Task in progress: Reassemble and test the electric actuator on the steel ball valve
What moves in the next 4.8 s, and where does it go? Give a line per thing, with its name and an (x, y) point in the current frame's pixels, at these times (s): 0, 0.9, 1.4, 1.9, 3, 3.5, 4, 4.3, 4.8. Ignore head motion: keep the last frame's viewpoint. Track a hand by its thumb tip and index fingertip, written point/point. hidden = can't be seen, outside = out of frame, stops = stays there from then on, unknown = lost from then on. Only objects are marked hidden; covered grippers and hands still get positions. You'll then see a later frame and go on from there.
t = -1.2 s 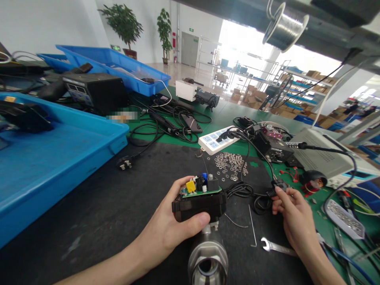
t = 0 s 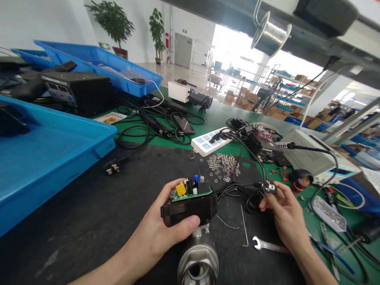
black power plug with cord: (268, 188) (269, 191) (268, 190) (268, 191) (280, 193) (276, 193) (273, 196) (275, 198) (275, 198)
left hand: (199, 213)/(188, 183) (200, 211)/(188, 181) (200, 211)/(189, 182) (200, 211)/(188, 181) (200, 211)/(189, 182) (199, 213)/(189, 182) (198, 220)/(189, 184) stops
right hand: (267, 193)/(270, 184) (266, 194)/(269, 186) (266, 194)/(269, 186) (265, 194)/(269, 186) (270, 193)/(275, 185) (269, 193)/(273, 185) (262, 196)/(266, 188) (259, 197)/(263, 191) (259, 197)/(262, 191)

